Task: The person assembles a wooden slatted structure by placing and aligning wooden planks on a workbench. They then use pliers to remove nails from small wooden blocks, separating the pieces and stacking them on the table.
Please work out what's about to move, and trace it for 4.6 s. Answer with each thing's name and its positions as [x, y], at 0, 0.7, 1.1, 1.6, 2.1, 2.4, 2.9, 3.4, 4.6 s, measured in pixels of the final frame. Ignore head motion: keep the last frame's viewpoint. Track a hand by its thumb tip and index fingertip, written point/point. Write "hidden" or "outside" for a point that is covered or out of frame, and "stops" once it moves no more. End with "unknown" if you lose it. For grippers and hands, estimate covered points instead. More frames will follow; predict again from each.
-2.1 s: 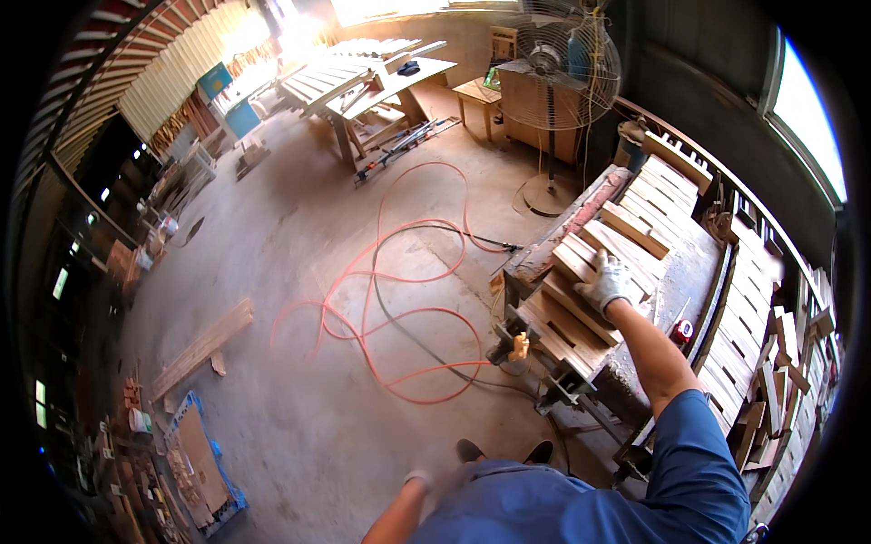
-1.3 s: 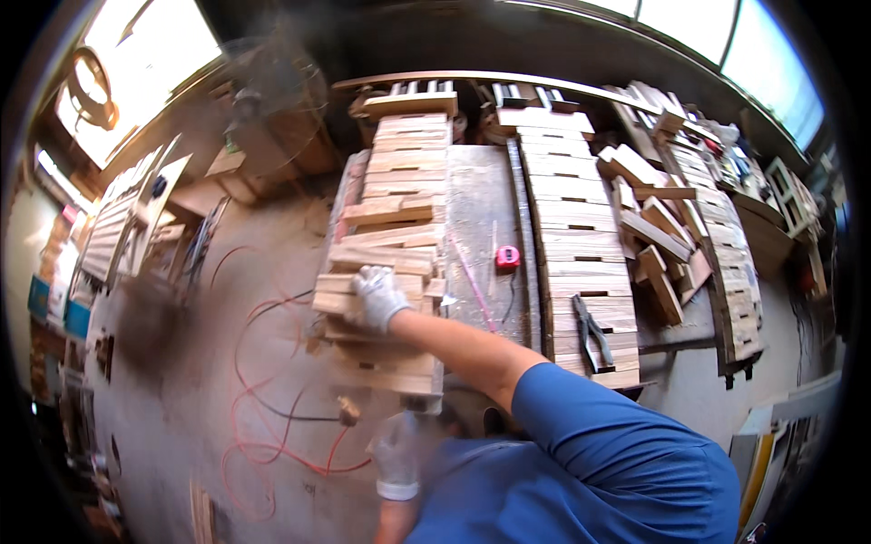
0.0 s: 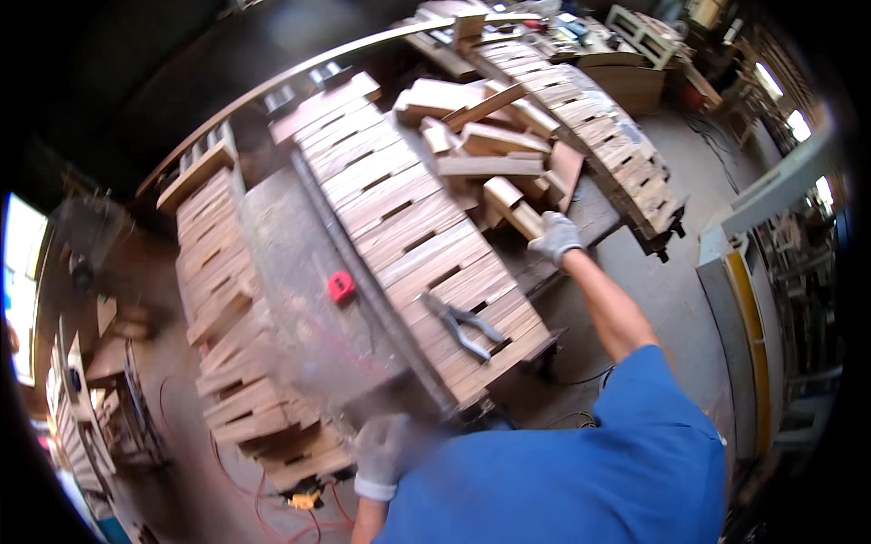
metal pliers: [460, 324] [460, 324] [463, 321] [407, 381] [421, 375] [427, 366] [433, 371] [447, 382] [390, 384]
stepped wooden block: [517, 211] [309, 400] [315, 405] [329, 386] [345, 383] [349, 383] [349, 380] [355, 386] [336, 383]
left hand: [402, 423]/[399, 422] [345, 400]/[335, 379] [351, 410]/[337, 393] [356, 402]/[326, 382] [350, 399]/[324, 369] [347, 397]/[327, 365] [347, 395]/[326, 362] [341, 397]/[333, 361] [370, 394]/[370, 360]
right hand: [533, 243]/[546, 228] [476, 349]/[493, 314] [476, 336]/[481, 335] [446, 391]/[435, 381] [473, 387]/[466, 373] [482, 377]/[477, 362] [486, 378]/[484, 364] [488, 393]/[498, 386] [417, 400]/[422, 399]

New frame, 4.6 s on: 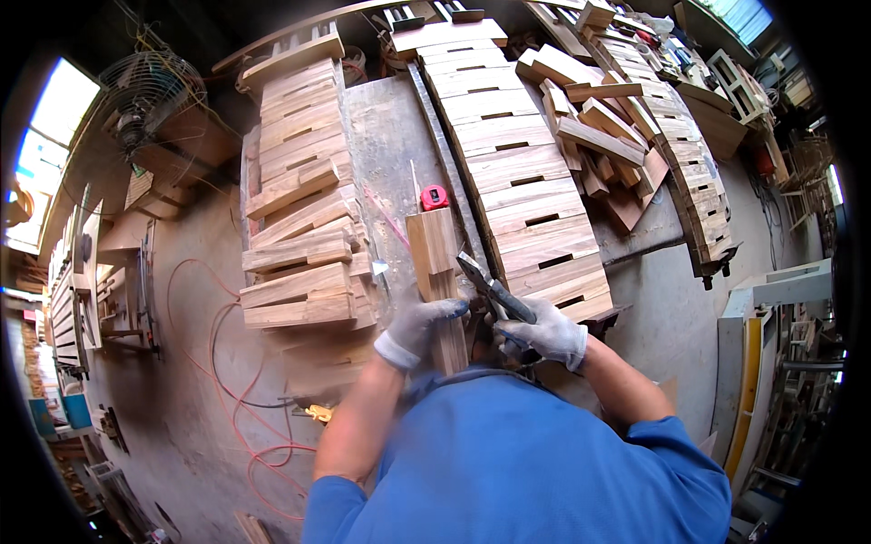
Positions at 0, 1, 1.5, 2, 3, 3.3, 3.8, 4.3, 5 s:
metal pliers: [495, 294] [490, 300] [492, 298] [500, 301] [535, 300] [537, 290] [553, 260] [561, 270] [561, 270]
stepped wooden block: [438, 279] [443, 276] [444, 270] [448, 263] [333, 372] [341, 352] [307, 356] stops
left hand: [459, 304]/[459, 273] [469, 292]/[468, 287] [471, 280]/[465, 275] [466, 300]/[440, 264] [326, 381]/[332, 352] [322, 362]/[323, 345] [378, 353]/[377, 348] [461, 351]/[461, 342] [471, 350]/[472, 334]
right hand: [500, 323]/[499, 325] [497, 327]/[500, 341] [494, 319]/[489, 334] [510, 333]/[498, 342] [545, 320]/[556, 321] [543, 314]/[553, 311] [558, 284]/[563, 277] [577, 220]/[596, 205] [590, 157]/[597, 154]

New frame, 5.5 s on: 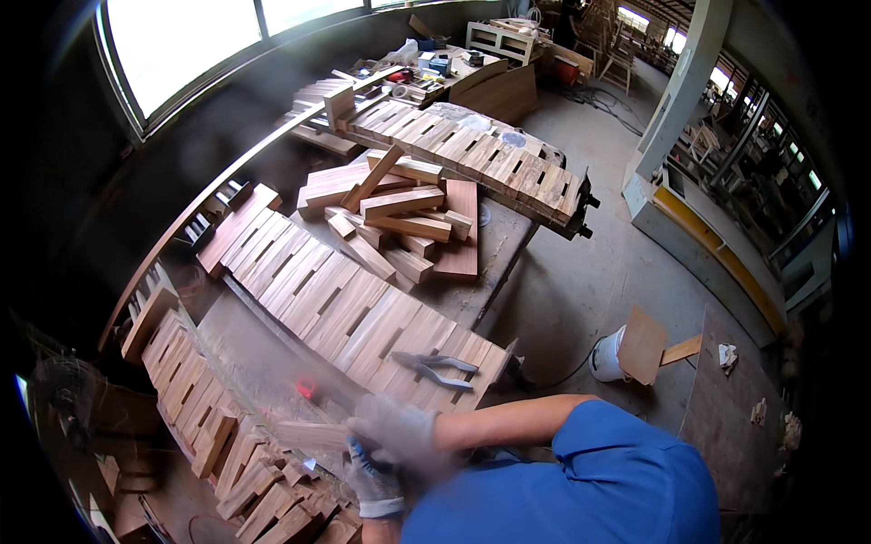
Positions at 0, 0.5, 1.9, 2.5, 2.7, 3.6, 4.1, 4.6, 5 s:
metal pliers: [434, 369] [431, 367] [381, 460] [396, 459] [407, 462] [385, 468] [385, 467] [387, 465] [398, 456]
stepped wooden block: [333, 438] [298, 473] [278, 462] [324, 452] [333, 458] [276, 474] [269, 472] [267, 470] [258, 467]
left hand: [348, 440]/[358, 425] [285, 485]/[292, 459] [298, 479]/[313, 457] [357, 469]/[324, 439] [366, 471]/[324, 442] [250, 469]/[269, 448] [252, 465]/[258, 448] [256, 463]/[259, 445] [268, 454]/[273, 445]
right hand: [374, 455]/[363, 428] [446, 393]/[447, 364] [417, 464]/[415, 459] [425, 465]/[429, 456] [429, 470]/[433, 459] [418, 477]/[404, 467] [420, 474]/[406, 464] [422, 472]/[407, 458] [427, 466]/[428, 458]

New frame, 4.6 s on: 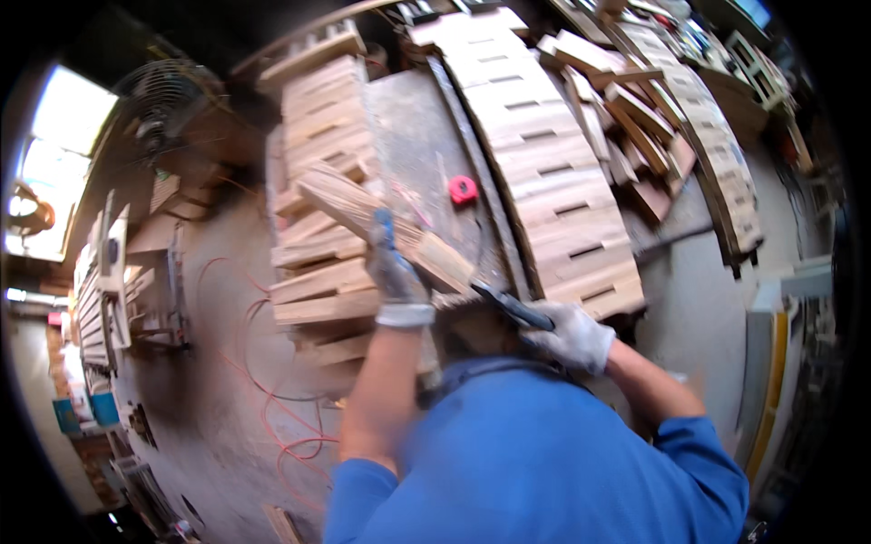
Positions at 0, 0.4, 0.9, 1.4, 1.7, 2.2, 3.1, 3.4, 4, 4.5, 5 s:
metal pliers: [513, 307] [522, 307] [519, 303] [534, 289] [542, 281] [547, 275] [590, 254] stops
stepped wooden block: [388, 231] [402, 217] [389, 236] [466, 312] [391, 343] [348, 343] [341, 340] stops
stepped wooden block: [640, 113] [640, 113] [640, 113] [640, 113] [640, 113] [640, 113] [640, 113] [640, 113] [642, 129] [637, 132] [573, 186]
stepped wooden block: [637, 137] [637, 137] [637, 137] [637, 137] [637, 137] [637, 137] [637, 137] [636, 137] [625, 135] [624, 133] [576, 213]
left hand: [379, 218]/[388, 205] [411, 214]/[414, 212] [428, 215]/[389, 172] [543, 327]/[561, 279] [443, 347]/[456, 312] [390, 344]/[396, 320] [498, 341]/[498, 318] [509, 337]/[509, 315] [506, 347]/[500, 326] [506, 349]/[498, 328] [510, 349]/[510, 325]
right hand: [530, 338]/[522, 316] [530, 337]/[534, 331] [524, 323]/[528, 319] [532, 305]/[532, 291] [551, 305]/[560, 300] [552, 299]/[567, 294] [597, 232]/[613, 220] [631, 165]/[651, 147] [632, 140]/[638, 120] [632, 149]/[642, 135] [574, 184]/[572, 177]

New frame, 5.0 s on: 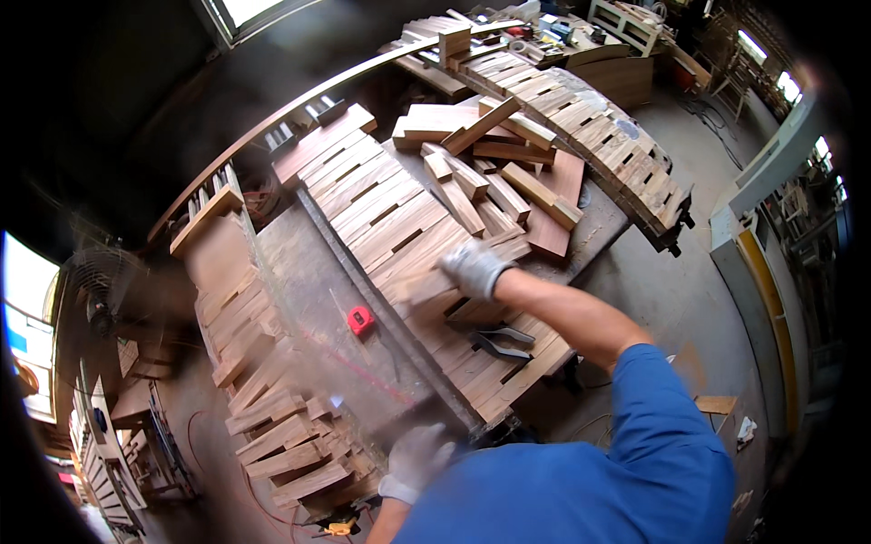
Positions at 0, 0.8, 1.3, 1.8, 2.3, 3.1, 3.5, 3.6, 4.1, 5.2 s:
metal pliers: [495, 341] [495, 341] [487, 339] [451, 382] [437, 397] [417, 427] [431, 420] [435, 420] [457, 430] [438, 424]
stepped wooden block: [456, 276] [356, 411] [326, 434] [307, 426] [307, 427] [312, 410] [366, 401] [392, 409] [398, 426] [313, 409]
stepped wooden block: [470, 299] [440, 285] stops
left hand: [451, 447]/[442, 428] [393, 427]/[368, 401] [304, 434]/[306, 400] [272, 434]/[279, 385] [284, 419]/[296, 395] [347, 413]/[329, 392] [395, 418]/[357, 376] [410, 419]/[373, 376] [427, 430]/[406, 389] [281, 395]/[293, 369]
right hand: [459, 271]/[455, 265] [411, 400]/[423, 361] [484, 350]/[495, 340] [458, 403]/[457, 407] [453, 423]/[449, 410] [456, 437]/[439, 424] [457, 429]/[459, 420] [455, 428]/[462, 419] [468, 433]/[467, 424] [452, 441]/[449, 429]

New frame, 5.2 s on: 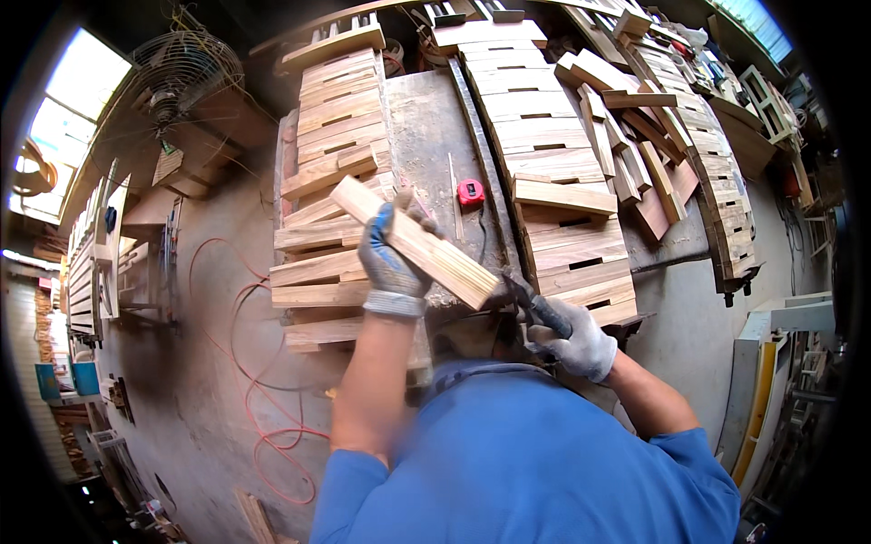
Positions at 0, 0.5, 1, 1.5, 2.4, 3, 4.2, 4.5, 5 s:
metal pliers: [540, 309] [521, 309] [523, 309] [522, 310] [524, 311] [525, 312] [586, 268] stops
stepped wooden block: [415, 242] [396, 251] [393, 242] [393, 241] [538, 318] [349, 341] [340, 324] stops
stepped wooden block: [565, 196] [565, 196] [565, 196] [565, 196] [565, 196] [565, 196] [554, 196] [538, 205] [448, 253]
left hand: [388, 213]/[408, 194] [362, 219]/[385, 212] [364, 215]/[380, 199] [367, 215]/[379, 198] [557, 345]/[581, 276] [366, 354]/[374, 311] [469, 330]/[468, 295] [502, 330]/[498, 299] [496, 287]/[475, 268]
right hand: [533, 337]/[531, 325] [527, 342]/[518, 315] [531, 339]/[522, 317] [531, 337]/[524, 318] [488, 347]/[486, 329] [540, 335]/[547, 326] [580, 215]/[588, 189] [560, 232]/[572, 218] [548, 283]/[563, 255]

